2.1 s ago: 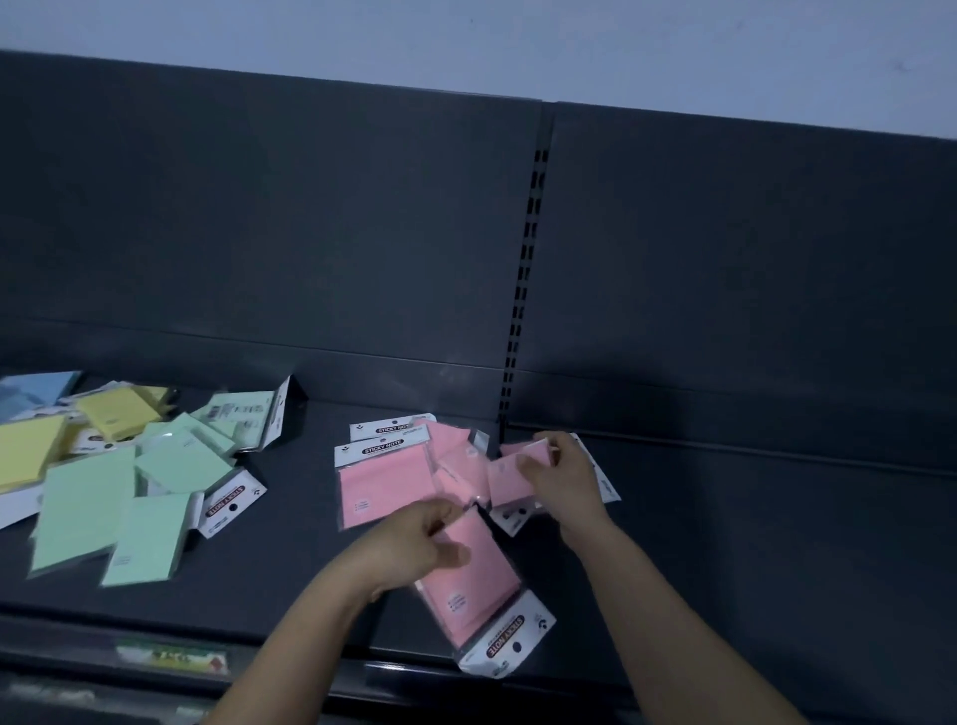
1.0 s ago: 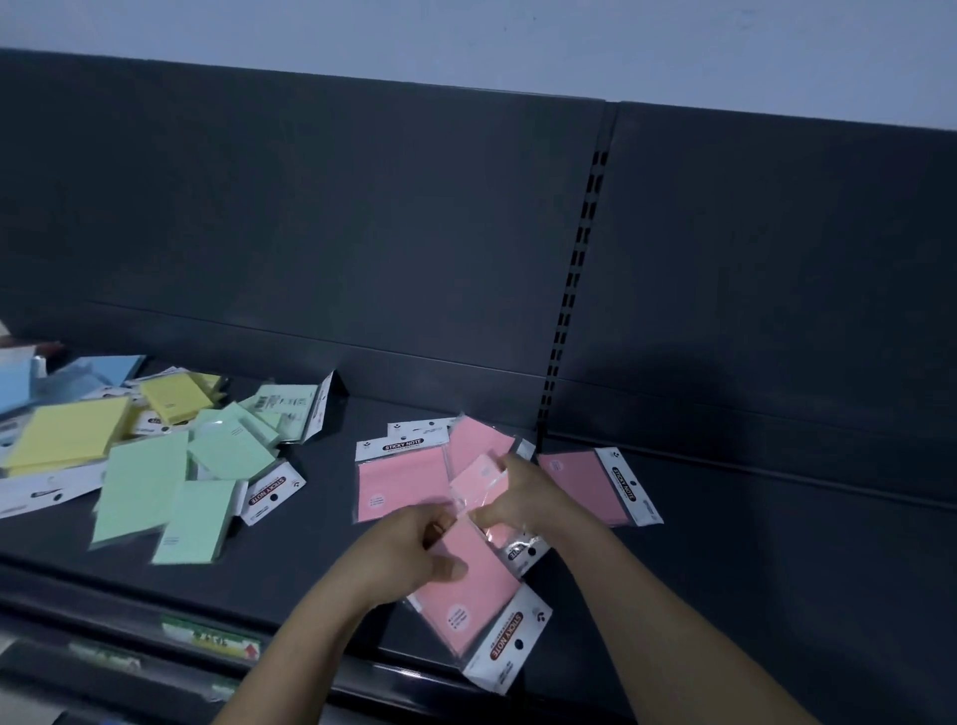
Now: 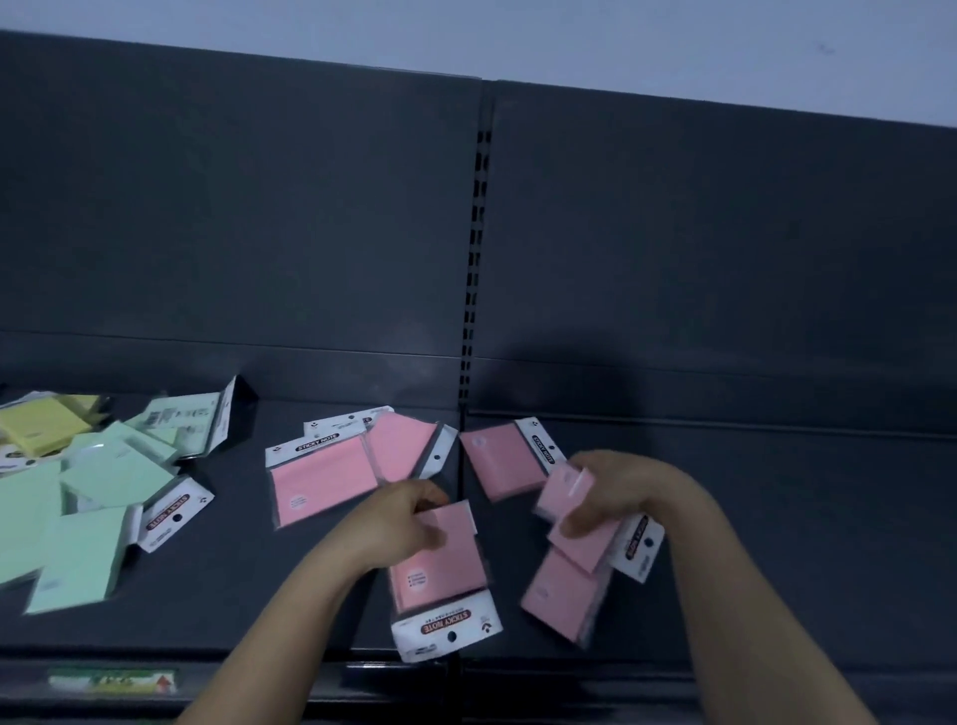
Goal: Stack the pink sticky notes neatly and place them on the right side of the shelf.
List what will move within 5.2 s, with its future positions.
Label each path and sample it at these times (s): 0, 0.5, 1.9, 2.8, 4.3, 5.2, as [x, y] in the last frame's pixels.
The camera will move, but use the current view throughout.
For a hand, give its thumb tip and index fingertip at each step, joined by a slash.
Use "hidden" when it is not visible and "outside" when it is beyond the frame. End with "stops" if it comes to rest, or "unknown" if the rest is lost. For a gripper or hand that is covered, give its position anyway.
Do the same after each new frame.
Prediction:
narrow pink sticky note pack: [565, 492] [535, 503] stops
narrow pink sticky note pack: [591, 538] [572, 512] stops
wide pink sticky note pack: [510, 457] [506, 452] [441, 419] [417, 423] [416, 417] [421, 387]
wide pink sticky note pack: [407, 447] [421, 447] [443, 413] [419, 417] [413, 406] [416, 377]
wide pink sticky note pack: [320, 474] [320, 474] [320, 474] [320, 474] [395, 439] [413, 381]
wide pink sticky note pack: [347, 423] [347, 423] [347, 423] [375, 387] [411, 385] [416, 370]
left hand: [446, 534]/[453, 505] [398, 462]/[411, 414] [422, 414]/[397, 390] [376, 379]/[371, 378] [401, 425]/[377, 366] [394, 403]/[388, 396]
right hand: [566, 533]/[559, 497] [505, 475]/[558, 456] [455, 442]/[462, 397] [448, 440]/[443, 393] [423, 476]/[425, 419] [454, 409]/[457, 387]

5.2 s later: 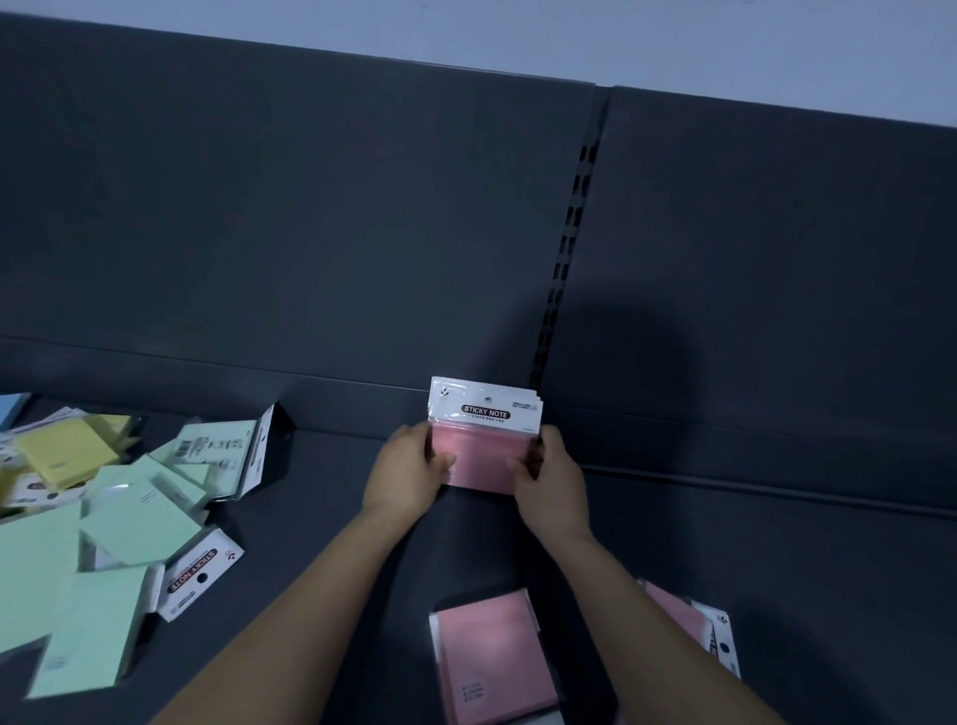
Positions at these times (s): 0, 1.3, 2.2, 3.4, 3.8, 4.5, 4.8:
bunch of square pink sticky note packs: [493, 661] [492, 657] [470, 550] [488, 503] [487, 471] [479, 457] [478, 456]
wide pink sticky note pack: [483, 441] [482, 415] stops
wide pink sticky note pack: [483, 437] [493, 458] [493, 458] hidden hidden hidden hidden
wide pink sticky note pack: [483, 447] [489, 467] [489, 467] hidden hidden hidden hidden
wide pink sticky note pack: [484, 429] [496, 454] [496, 454] hidden hidden hidden hidden
left hand: [446, 449]/[440, 439] [505, 669]/[482, 623] [423, 561]/[418, 531] [478, 493]/[454, 493] [470, 492]/[441, 428] [468, 502]/[442, 421] [458, 493]/[427, 415]
right hand: [515, 462]/[519, 436] [496, 583]/[494, 570] [509, 545]/[545, 457] [489, 531]/[488, 489] [489, 502]/[492, 457] [501, 491]/[518, 436] [501, 490]/[519, 428]

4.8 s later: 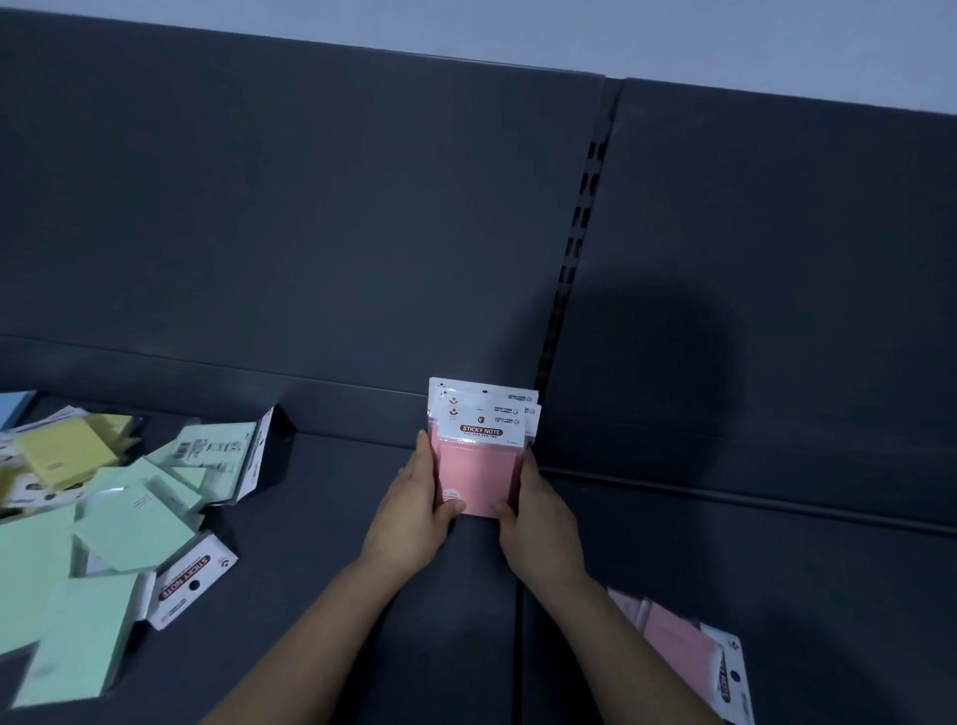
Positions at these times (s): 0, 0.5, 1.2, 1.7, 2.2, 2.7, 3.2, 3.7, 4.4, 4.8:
narrow pink sticky note pack: [628, 607] [628, 607] [614, 619] [616, 559] [641, 622] outside [596, 691] [553, 576] [468, 464] [472, 471]
narrow pink sticky note pack: [688, 653] [688, 653] [685, 645] [660, 627] [690, 664] outside [628, 680] [555, 586] [467, 473] [471, 480]
narrow pink sticky note pack: outside outside outside outside outside outside [632, 676] [551, 591] [467, 484] [471, 490]
left hand: [459, 502]/[428, 421] [518, 522]/[517, 470] [610, 637]/[603, 615] [621, 617]/[614, 572] [701, 694]/[675, 620] outside/[672, 675] [644, 698]/[642, 621] [553, 626]/[550, 547] [463, 508]/[439, 426] [463, 511]/[415, 429]
right hand: [503, 499]/[522, 436] [565, 531]/[577, 486] [682, 644]/[678, 597] [665, 566]/[674, 621] [691, 609]/[719, 553] outside/[685, 673] [639, 670]/[638, 609] [585, 619]/[562, 542] [483, 485]/[491, 443] [477, 516]/[490, 464]

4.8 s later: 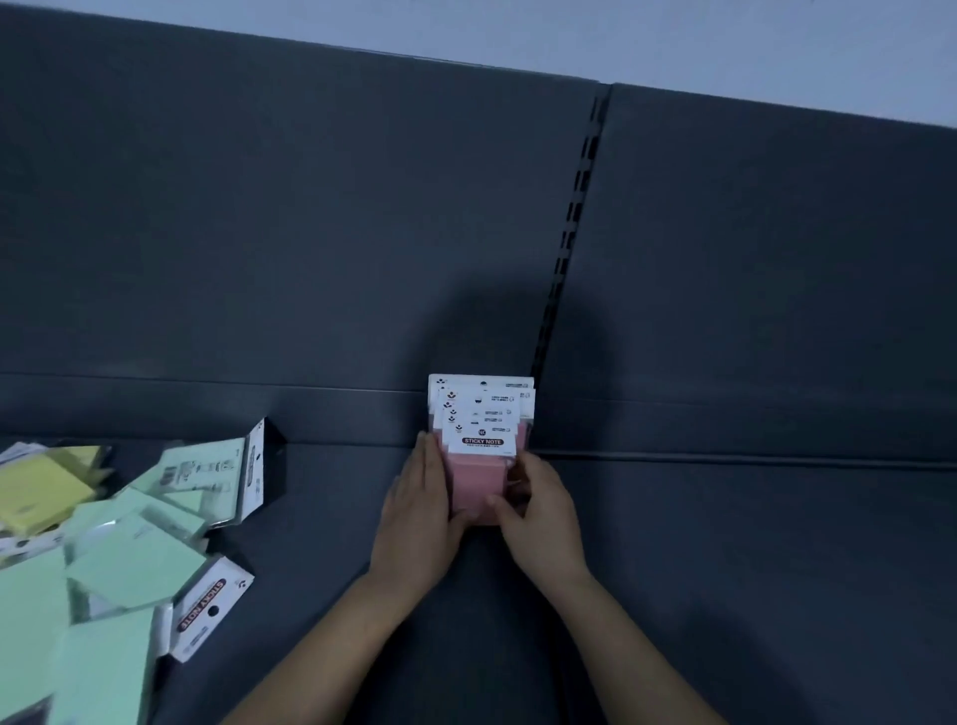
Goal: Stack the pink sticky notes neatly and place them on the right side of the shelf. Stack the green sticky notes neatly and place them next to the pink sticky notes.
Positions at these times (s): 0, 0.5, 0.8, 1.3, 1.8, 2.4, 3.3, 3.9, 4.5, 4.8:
large green sticky note pack: [30, 631] [30, 631] [30, 631] [30, 631] [30, 631] [2, 619] [144, 578] [241, 532] [333, 430] [409, 454]
green sticky note pack with barcode: [209, 477] [209, 477] [209, 477] [209, 477] [209, 477] [209, 477] [209, 477] [209, 477] [209, 477] [375, 545]
narrow green sticky note pack: [103, 668] [103, 668] [103, 668] [103, 668] [103, 668] [113, 710] [181, 717] stops
green sticky note pack with white header: [147, 568] [147, 568] [147, 568] [147, 568] [147, 568] [162, 591] [191, 723] stops
left hand: [475, 500]/[419, 427] [473, 509]/[432, 424] [473, 507]/[443, 428] [307, 528]/[293, 481] [83, 624]/[23, 584] [59, 652]/[70, 580] [154, 585]/[108, 577] [241, 501]/[216, 500] [307, 484]/[321, 472] [353, 576]/[370, 478]
right hand: [489, 502]/[496, 451] [478, 502]/[515, 425] [481, 501]/[505, 427] [413, 518]/[424, 458] [164, 563]/[175, 515] [86, 544]/[130, 500] [164, 541]/[213, 551] [281, 469]/[285, 483] [367, 458]/[364, 452] [435, 472]/[446, 512]

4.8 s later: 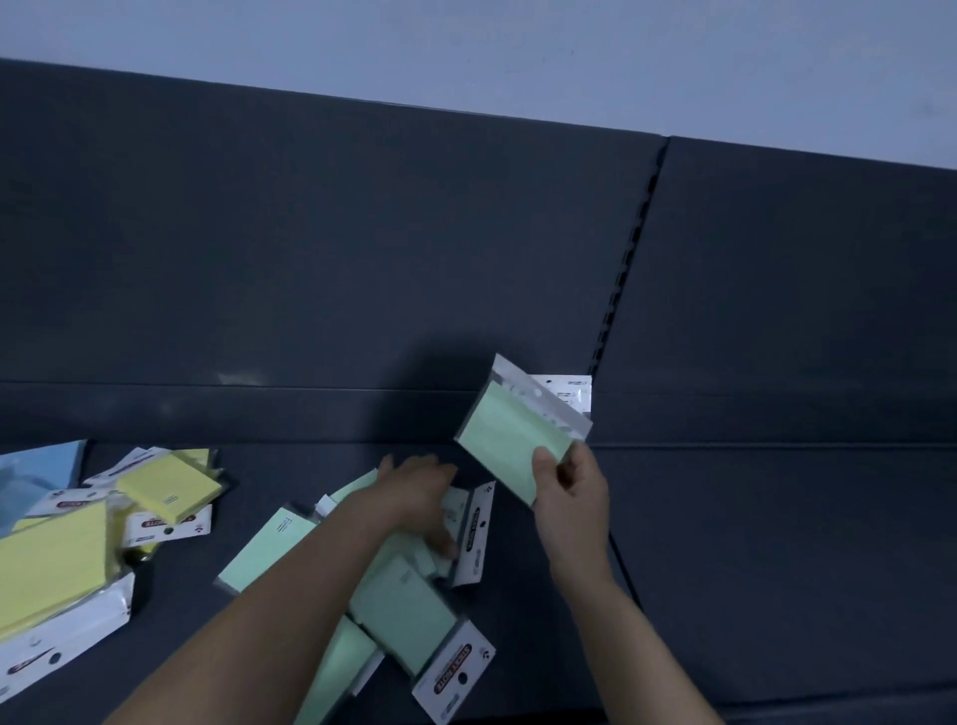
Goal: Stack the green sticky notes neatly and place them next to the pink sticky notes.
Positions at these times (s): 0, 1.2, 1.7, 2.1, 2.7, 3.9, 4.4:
large green sticky note pack: [519, 433] [414, 462] [427, 471] [451, 472] [437, 470] [426, 489] [422, 461]
green sticky note pack with barcode: [456, 531] [420, 473] [433, 481] [455, 482] [442, 478] [423, 502] [421, 465]
wide green sticky note pack: hidden [343, 511] [343, 511] [342, 507] [327, 476] [349, 460] [403, 479]
small green sticky note pack: [269, 550] [252, 574] [226, 577] [198, 596] stops
left hand: [455, 551]/[452, 469] [297, 574]/[316, 505] [319, 506]/[308, 493] [353, 483]/[326, 487] [294, 452]/[286, 434] [355, 457]/[341, 415] [395, 484]/[385, 461]
right hand: [538, 449]/[552, 480] [426, 460]/[430, 449] [437, 471]/[439, 454] [458, 474]/[463, 461] [443, 463]/[446, 451] [422, 455]/[411, 459] [413, 447]/[420, 439]

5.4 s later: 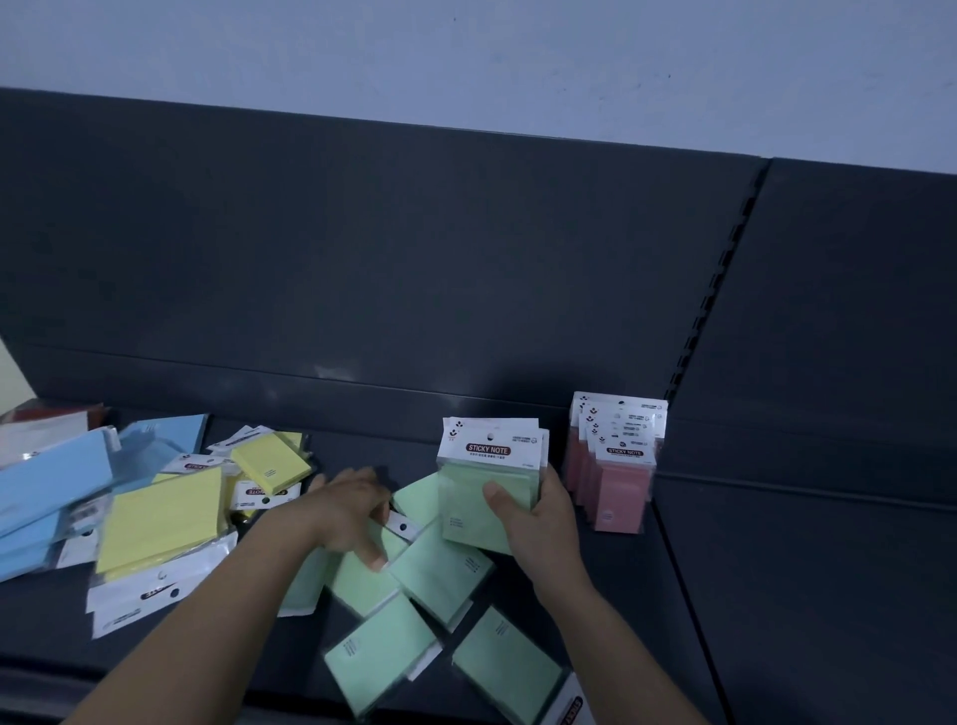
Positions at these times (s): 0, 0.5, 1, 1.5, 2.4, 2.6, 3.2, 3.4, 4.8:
large green sticky note pack: [496, 475] [497, 475] [480, 469] [513, 441] [449, 438] [448, 437] [457, 426] [457, 428] [454, 415]
green sticky note pack with barcode: [493, 481] [495, 481] [477, 476] [510, 447] [448, 442] [447, 441] [457, 430] [456, 432] [454, 419]
wide green sticky note pack: [487, 493] [492, 493] [474, 487] [508, 452] [448, 447] [447, 445] [456, 435] [456, 437] [453, 425]
wide green sticky note pack: [366, 573] [357, 514] [442, 484] [499, 462] [445, 453] [444, 451] [454, 442] [453, 445] [445, 465]
square green sticky note pack: [443, 571] [443, 571] [443, 571] [443, 571] [443, 571] [443, 571] [443, 571] [443, 571] [525, 515]
small green sticky note pack: [419, 499] [419, 499] [419, 499] [419, 499] [419, 499] [419, 499] [419, 499] [419, 499] [466, 552]
left hand: [383, 562]/[384, 522] [371, 494]/[356, 482] [447, 468]/[418, 378] [446, 517]/[450, 476] [411, 484]/[417, 423] [406, 471]/[414, 419] [427, 448]/[424, 426] [423, 457]/[412, 436] [481, 550]/[468, 520]
right hand: [488, 486]/[500, 460] [491, 481]/[504, 460] [486, 449]/[481, 452] [504, 457]/[525, 439] [474, 483]/[475, 431] [471, 477]/[473, 445] [480, 447]/[490, 434] [477, 453]/[494, 432] [530, 490]/[533, 486]

